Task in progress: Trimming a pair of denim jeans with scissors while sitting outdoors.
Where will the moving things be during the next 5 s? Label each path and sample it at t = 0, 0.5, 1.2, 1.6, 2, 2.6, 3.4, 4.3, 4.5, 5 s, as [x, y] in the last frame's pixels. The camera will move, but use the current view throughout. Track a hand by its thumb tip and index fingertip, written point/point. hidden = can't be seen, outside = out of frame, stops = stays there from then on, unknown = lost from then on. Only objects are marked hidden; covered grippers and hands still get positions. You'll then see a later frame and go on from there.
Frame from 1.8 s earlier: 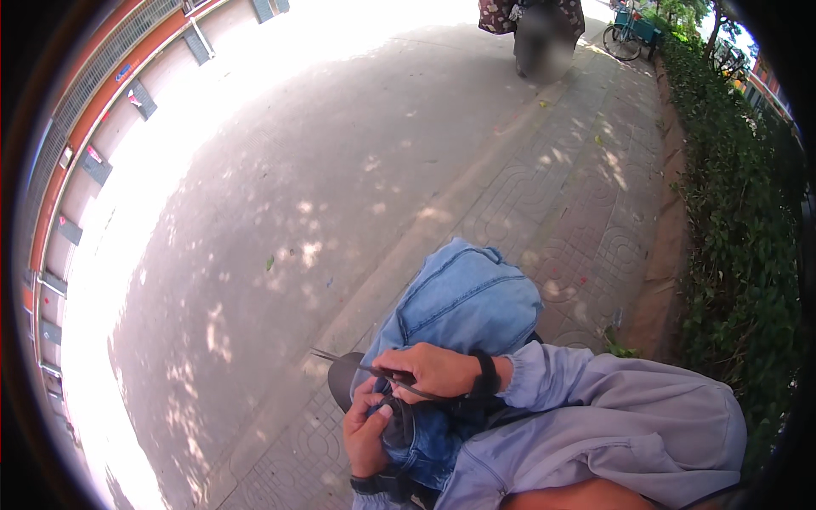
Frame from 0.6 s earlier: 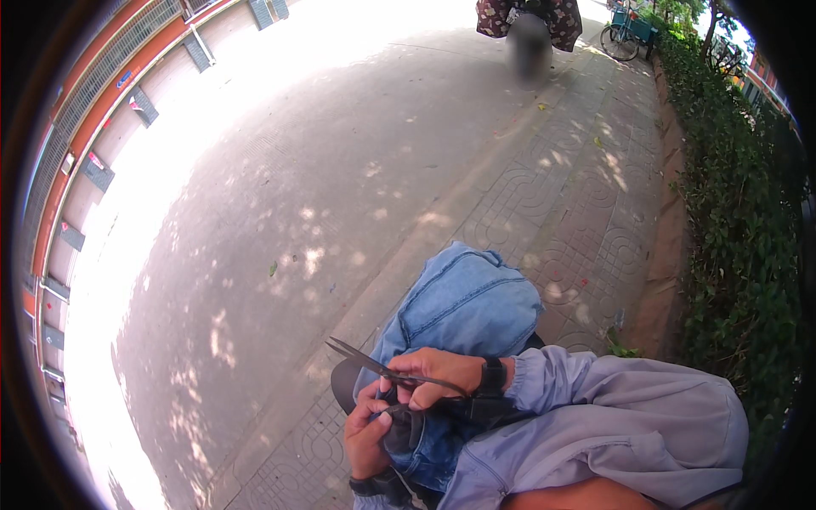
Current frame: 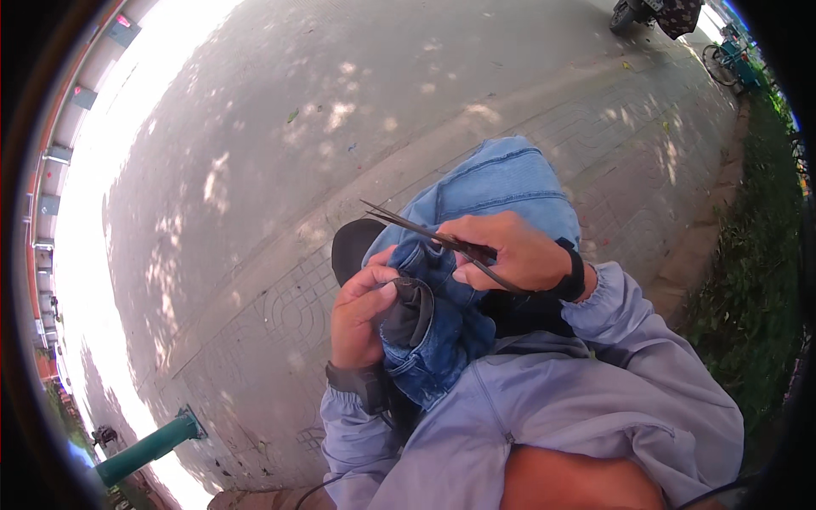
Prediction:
blue denim jeans: [449, 261] [447, 250] [451, 253] [450, 252] [451, 253] [451, 253] [452, 252] [459, 238] [458, 237] [460, 221]
dark metal scissors: [449, 241] [470, 280] [468, 284] [468, 282] [468, 282] [468, 282] [470, 280] [424, 263] [419, 263] [419, 248]
left hand: [390, 288]/[398, 280] [392, 295]/[404, 283] [400, 297]/[408, 290] [400, 296]/[409, 287] [401, 294]/[408, 287] [399, 296]/[407, 286] [400, 292]/[407, 285] [408, 311]/[408, 299] [407, 314]/[407, 301] [416, 324]/[416, 309]
right hand: [462, 276]/[445, 243] [493, 280]/[475, 264] [488, 285]/[479, 273] [488, 283]/[480, 271] [486, 284]/[476, 271] [486, 284]/[476, 270] [487, 291]/[477, 275] [440, 312]/[422, 273] [439, 310]/[418, 270] [439, 297]/[416, 271]

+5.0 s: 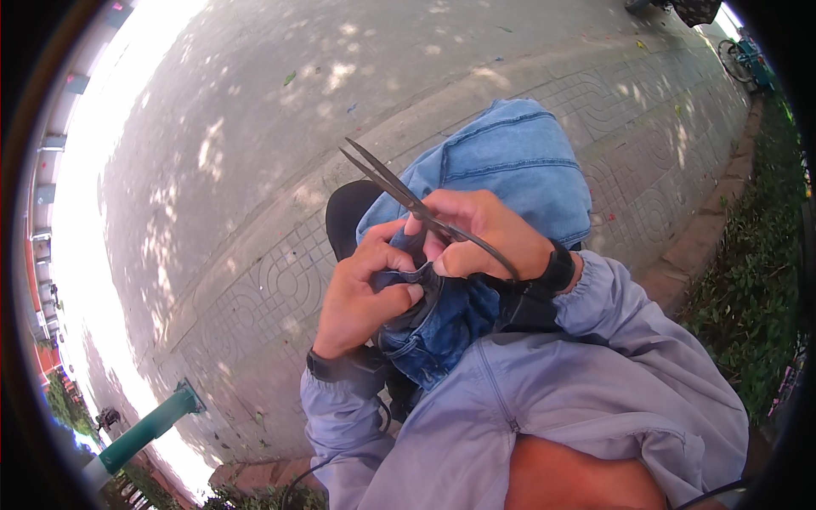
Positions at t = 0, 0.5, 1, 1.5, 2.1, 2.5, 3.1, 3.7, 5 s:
blue denim jeans: [465, 182] [454, 199] [456, 216] [459, 217] [459, 217] [460, 214] [471, 181] [455, 269] [463, 217]
dark metal scissors: [420, 210] [435, 241] [468, 263] [463, 265] [461, 265] [463, 263] [419, 206] [414, 188] [471, 121]
left hand: [414, 293]/[415, 276] [400, 274]/[404, 262] [396, 273]/[399, 255] [396, 272]/[399, 255] [395, 274]/[397, 254] [396, 270]/[397, 254] [398, 258]/[402, 237] [386, 265]/[361, 228] [438, 297]/[436, 263]
right hand: [440, 265]/[415, 235] [449, 268]/[433, 235] [494, 271]/[480, 248] [484, 273]/[480, 254] [479, 269]/[475, 252] [478, 278]/[470, 258] [431, 254]/[412, 221] [426, 242]/[406, 216] [464, 150]/[459, 136]

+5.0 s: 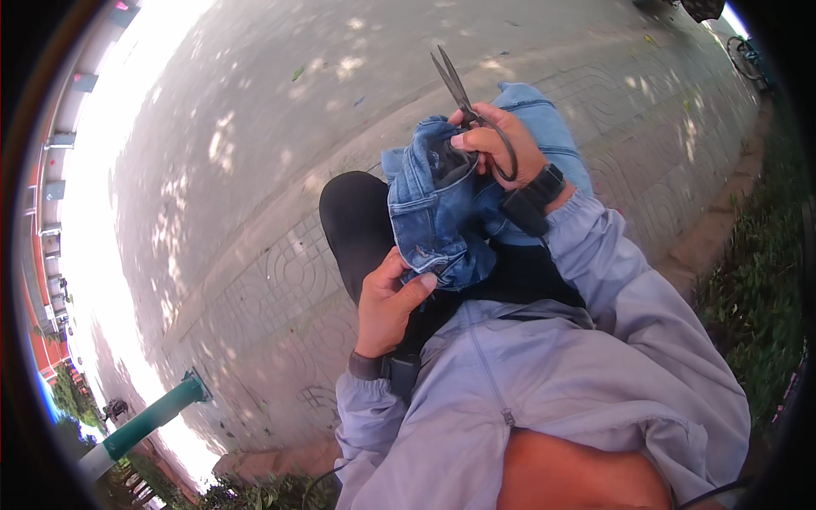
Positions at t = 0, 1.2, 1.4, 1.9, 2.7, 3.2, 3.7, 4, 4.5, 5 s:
blue denim jeans: [459, 204] [485, 152] [475, 152] [474, 162] [454, 186] [491, 175] [499, 171] [503, 161] [542, 128] [473, 165]
dark metal scissors: [467, 110] [448, 180] [461, 166] [459, 178] [473, 149] [575, 105] [590, 110] [606, 102] [495, 123] [360, 178]
left hand: [434, 282]/[433, 249] [432, 241]/[429, 203] [450, 244]/[445, 208] [425, 270]/[418, 229] [536, 279]/[551, 249] [498, 276]/[509, 249] [464, 256]/[469, 233] [443, 234]/[439, 212] [468, 196]/[456, 168] [419, 225]/[407, 209]
right hand: [459, 138]/[456, 126] [452, 230]/[455, 183] [464, 215]/[461, 172] [462, 220]/[453, 194] [490, 197]/[477, 162] [564, 132]/[557, 106] [577, 132]/[575, 101] [593, 124]/[586, 93] [483, 179]/[464, 128] [371, 229]/[358, 200]

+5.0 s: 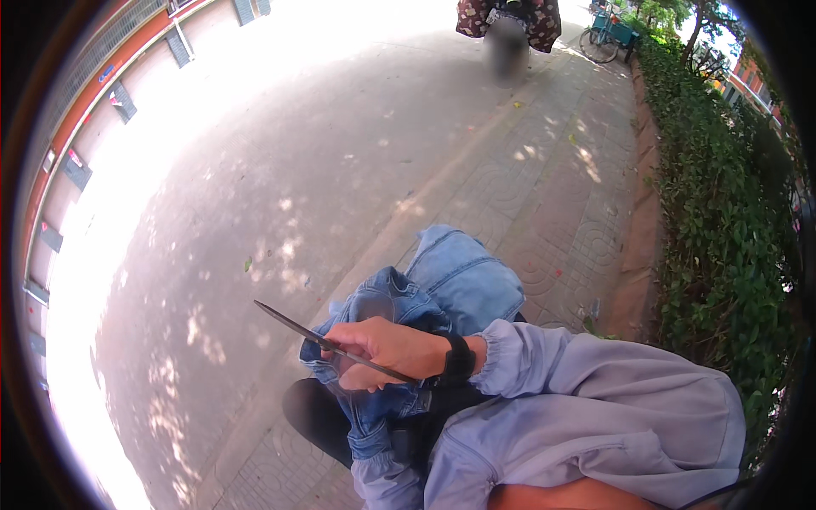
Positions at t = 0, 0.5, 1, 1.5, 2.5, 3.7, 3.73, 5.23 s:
blue denim jeans: [408, 306] [350, 357] [358, 378] [369, 377] [345, 369] [364, 370] stops
dark metal scissors: [329, 344] [451, 232] [467, 229] [469, 224] [466, 229] [466, 227] stops
left hand: [389, 367]/[375, 359] [332, 422]/[316, 415] [341, 450]/[324, 441] [353, 457]/[339, 446] [325, 422]/[295, 402] [332, 417]/[325, 416] [332, 416]/[325, 415] [342, 475]/[328, 469]
right hand: [350, 378]/[333, 361] [446, 269]/[440, 247] [460, 248]/[453, 237] stops

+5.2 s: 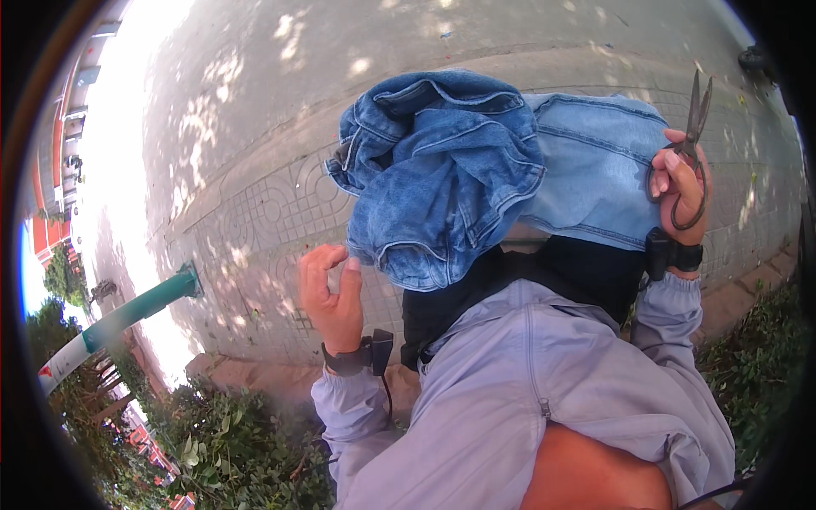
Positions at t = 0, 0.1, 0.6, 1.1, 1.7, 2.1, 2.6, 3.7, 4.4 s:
blue denim jeans: [469, 172] [468, 171] [461, 172] [464, 170] [465, 171] [469, 176] [471, 168] [469, 155] [462, 149]
dark metal scissors: [689, 144] [688, 144] [689, 146] [690, 146] [687, 144] [676, 139] [605, 159] [456, 196] [549, 160]
left hand: [353, 265]/[343, 251] [378, 256]/[370, 244] [348, 252]/[346, 245] [411, 276]/[400, 256] [443, 289]/[434, 282] [417, 267]/[414, 277] [421, 249]/[420, 259] [414, 244]/[418, 232] [377, 205]/[382, 199]
right hand: [674, 156]/[665, 132] [674, 156]/[666, 132] [675, 157]/[666, 133] [674, 157]/[666, 134] [673, 155]/[665, 133] [658, 154]/[654, 130] [581, 204]/[575, 160] [468, 229]/[455, 196] [521, 194]/[528, 157]

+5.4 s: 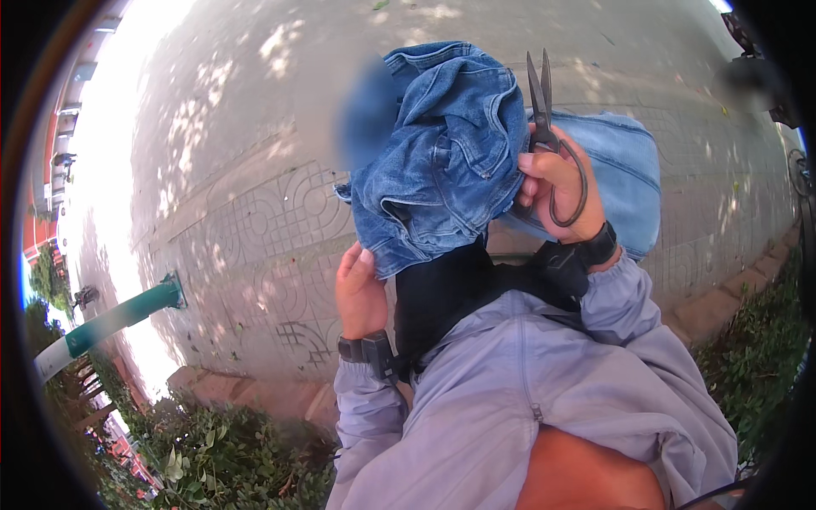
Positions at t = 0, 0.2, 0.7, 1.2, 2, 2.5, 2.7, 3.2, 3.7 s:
dark metal scissors: [542, 131] [554, 128] [557, 127] [559, 128] [555, 131] [554, 134] [554, 134] [555, 137] [588, 132]
left hand: [366, 250]/[368, 239] [352, 262]/[354, 252] [346, 271]/[346, 259] [359, 284]/[339, 253] [355, 280]/[352, 249] [340, 267]/[340, 240] [342, 266]/[341, 248] [355, 267]/[348, 253] [363, 265]/[354, 250]
right hand: [527, 155]/[522, 132] [538, 149]/[535, 130] [542, 148]/[541, 127] [547, 147]/[544, 129] [545, 149]/[540, 133] [543, 154]/[538, 134] [543, 156]/[538, 135] [545, 157]/[539, 137] [558, 153]/[566, 126]

